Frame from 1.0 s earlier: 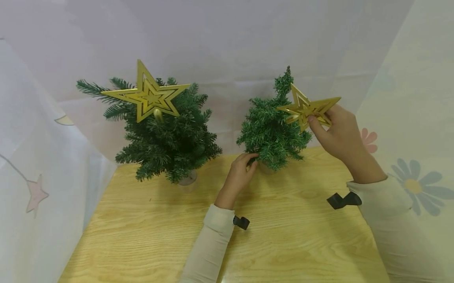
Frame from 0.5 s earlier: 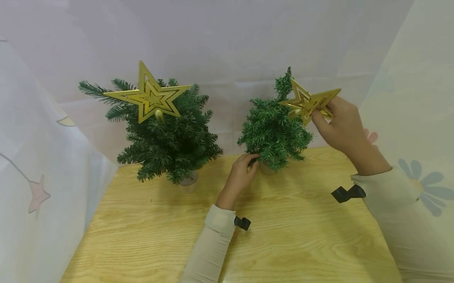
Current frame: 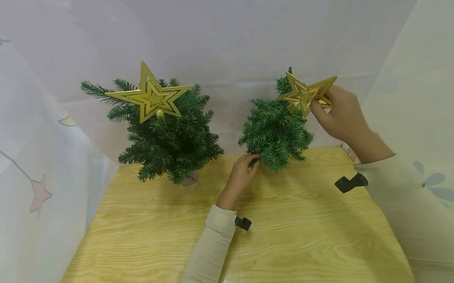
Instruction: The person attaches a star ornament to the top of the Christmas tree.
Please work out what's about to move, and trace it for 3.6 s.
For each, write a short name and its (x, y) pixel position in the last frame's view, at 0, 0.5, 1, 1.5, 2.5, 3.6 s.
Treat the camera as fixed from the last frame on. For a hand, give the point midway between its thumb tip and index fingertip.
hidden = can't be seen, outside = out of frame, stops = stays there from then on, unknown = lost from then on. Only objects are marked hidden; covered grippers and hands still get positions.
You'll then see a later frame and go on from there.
gold star tree topper: (307, 95) (304, 82) (306, 66) (307, 59) (306, 51) hidden
right hand: (307, 96) (304, 84) (306, 70) (307, 62) (307, 52) unknown

